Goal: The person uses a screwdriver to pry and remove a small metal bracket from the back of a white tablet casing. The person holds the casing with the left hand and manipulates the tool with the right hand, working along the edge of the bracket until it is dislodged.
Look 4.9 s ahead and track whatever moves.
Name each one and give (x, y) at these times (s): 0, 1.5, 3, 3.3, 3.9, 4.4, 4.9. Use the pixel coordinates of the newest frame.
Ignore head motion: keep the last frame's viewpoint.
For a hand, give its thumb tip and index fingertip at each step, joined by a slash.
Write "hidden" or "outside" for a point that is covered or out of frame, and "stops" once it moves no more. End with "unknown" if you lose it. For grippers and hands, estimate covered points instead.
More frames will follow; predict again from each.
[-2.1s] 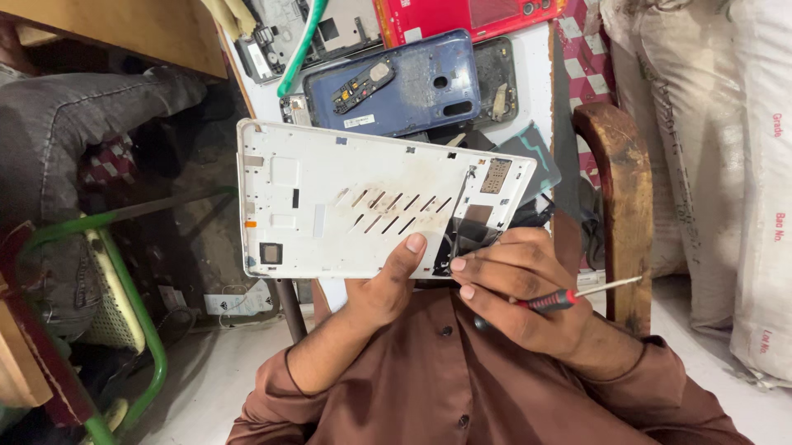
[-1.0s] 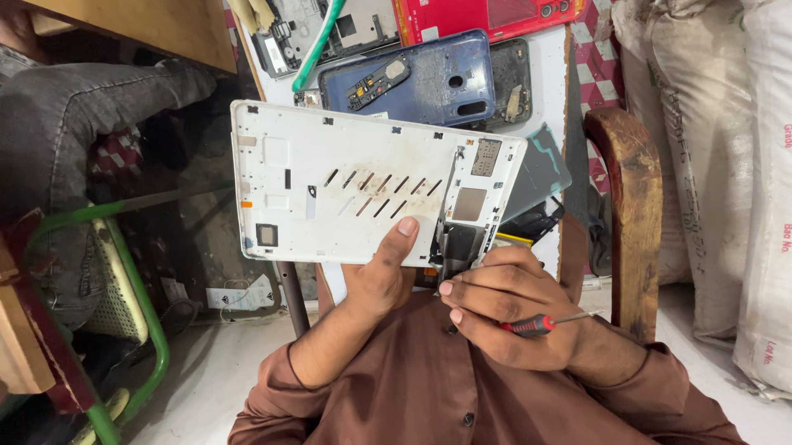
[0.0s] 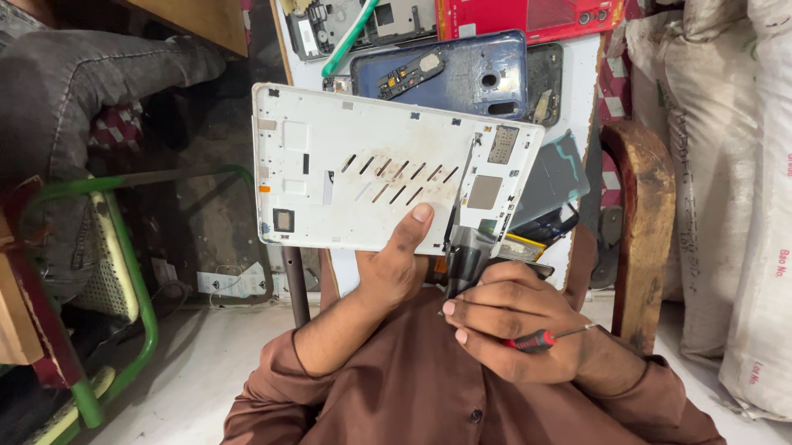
white tablet casing: (390, 173) (412, 171) (414, 170) stops
red and black screwdriver: (541, 340) (643, 229) (658, 258) (685, 260) (764, 221) (784, 204) (767, 197)
crumpled black film: (468, 257) (507, 217) (539, 199) (565, 199) (650, 167) (693, 125) (675, 106)
left hand: (423, 211)/(422, 191) (445, 214)/(449, 190) (453, 218)/(456, 198) (452, 218)/(457, 198) (452, 217)/(455, 197) (449, 214)/(445, 186) (446, 215)/(440, 184)
right hand: (462, 333)/(467, 335) (593, 225)/(611, 206) (527, 251)/(550, 251) (564, 243)/(588, 244) (707, 173)/(738, 189) (731, 156)/(764, 165) (719, 155)/(740, 154)

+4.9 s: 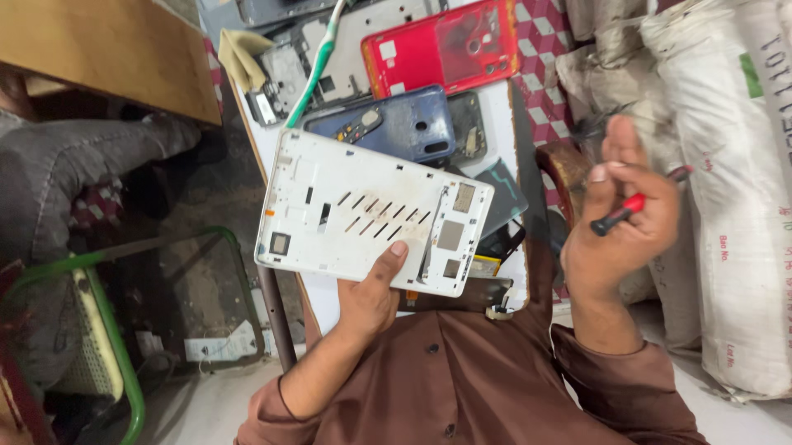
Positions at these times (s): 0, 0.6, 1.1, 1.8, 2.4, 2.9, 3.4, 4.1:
white tablet casing: (369, 214) (364, 213) (386, 202) (363, 192) (333, 200) stops
red and black screwdriver: (641, 200) (554, 218) (567, 226) (541, 272) (499, 298) (505, 297) stops
crumpled black film: (596, 126) (544, 53) (544, 53) (544, 53) hidden hidden hidden hidden
left hand: (399, 248)/(391, 221) (394, 241)/(379, 212) (410, 251)/(397, 212) (372, 246)/(387, 215) (337, 252)/(370, 222) (349, 252)/(377, 228) stops
right hand: (599, 171)/(614, 168) (494, 221)/(511, 201) (508, 215)/(524, 207) (569, 295)/(531, 237) (475, 284)/(486, 259) (476, 281)/(483, 254) (471, 286)/(473, 259) (479, 282)/(482, 257)

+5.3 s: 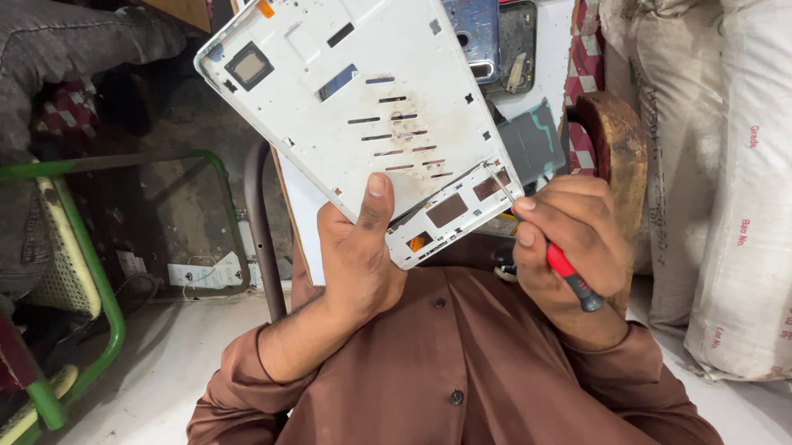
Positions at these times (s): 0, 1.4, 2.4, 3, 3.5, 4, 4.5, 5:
white tablet casing: (369, 111) (370, 114) (369, 116) (372, 111) (372, 111) (370, 107) (372, 111) (391, 124)
red and black screwdriver: (552, 251) (555, 247) (544, 248) (550, 243) (562, 247) (577, 247) (564, 238) (560, 234)
left hand: (372, 183)/(405, 160) (375, 180)/(406, 156) (372, 178)/(405, 154) (373, 178)/(403, 155) (377, 180)/(407, 153) (374, 177)/(402, 154) (376, 181)/(406, 155) (392, 186)/(424, 168)
right hand: (517, 220)/(524, 197) (520, 206)/(528, 186) (511, 220)/(519, 200) (518, 214)/(526, 192) (535, 220)/(541, 197) (547, 224)/(549, 195) (532, 213)/(545, 187) (524, 209)/(537, 184)

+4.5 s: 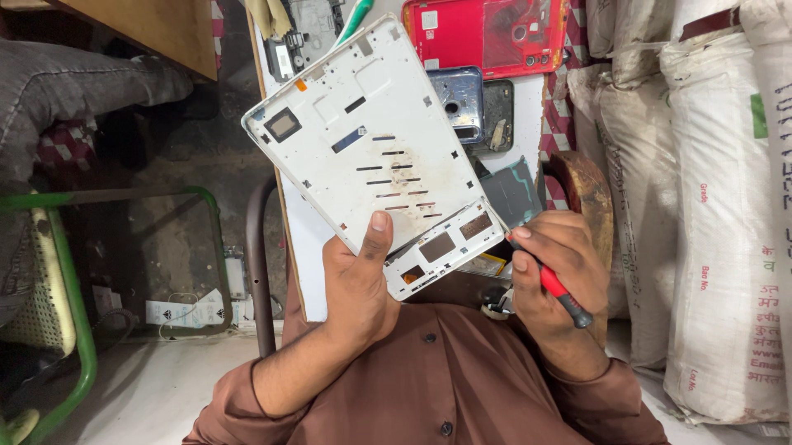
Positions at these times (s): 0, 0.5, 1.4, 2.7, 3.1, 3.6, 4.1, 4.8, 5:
white tablet casing: (375, 157) (391, 169) (385, 159) (381, 152) (382, 155) (391, 157) (389, 158) (392, 171) (386, 168)
red and black screwdriver: (542, 272) (538, 268) (562, 268) (633, 183) (615, 171) (618, 183) (545, 272) (489, 308) (478, 317)
left hand: (377, 218)/(403, 195) (391, 222)/(419, 208) (391, 218)/(411, 202) (384, 207)/(396, 190) (381, 205)/(397, 186) (387, 206)/(401, 189) (394, 220)/(415, 200) (389, 217)/(413, 186) (383, 217)/(411, 184)
right hand: (513, 249)/(524, 227) (507, 246)/(517, 224) (535, 248)/(546, 221) (689, 157)/(647, 147) (661, 155)/(610, 153) (671, 169)/(605, 177) (512, 262)/(523, 237) (458, 280)/(458, 270) (452, 289)/(453, 283)

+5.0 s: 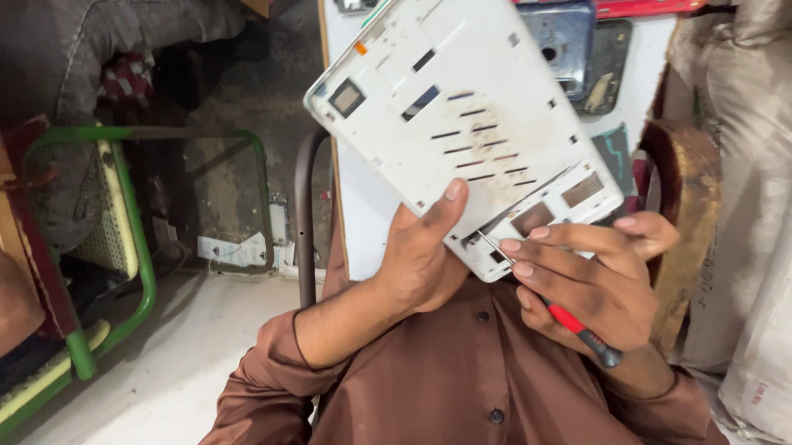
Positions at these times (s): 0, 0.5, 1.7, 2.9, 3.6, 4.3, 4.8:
red and black screwdriver: (553, 308) (532, 314) (533, 317) (541, 307) stops
left hand: (457, 184)/(488, 148) (441, 173)/(485, 147) stops
right hand: (523, 272)/(529, 267) (494, 280)/(500, 272) (491, 275)/(500, 274) (491, 276)/(500, 274) (489, 271)/(498, 269) (494, 276)/(502, 269) (494, 278)/(502, 270)

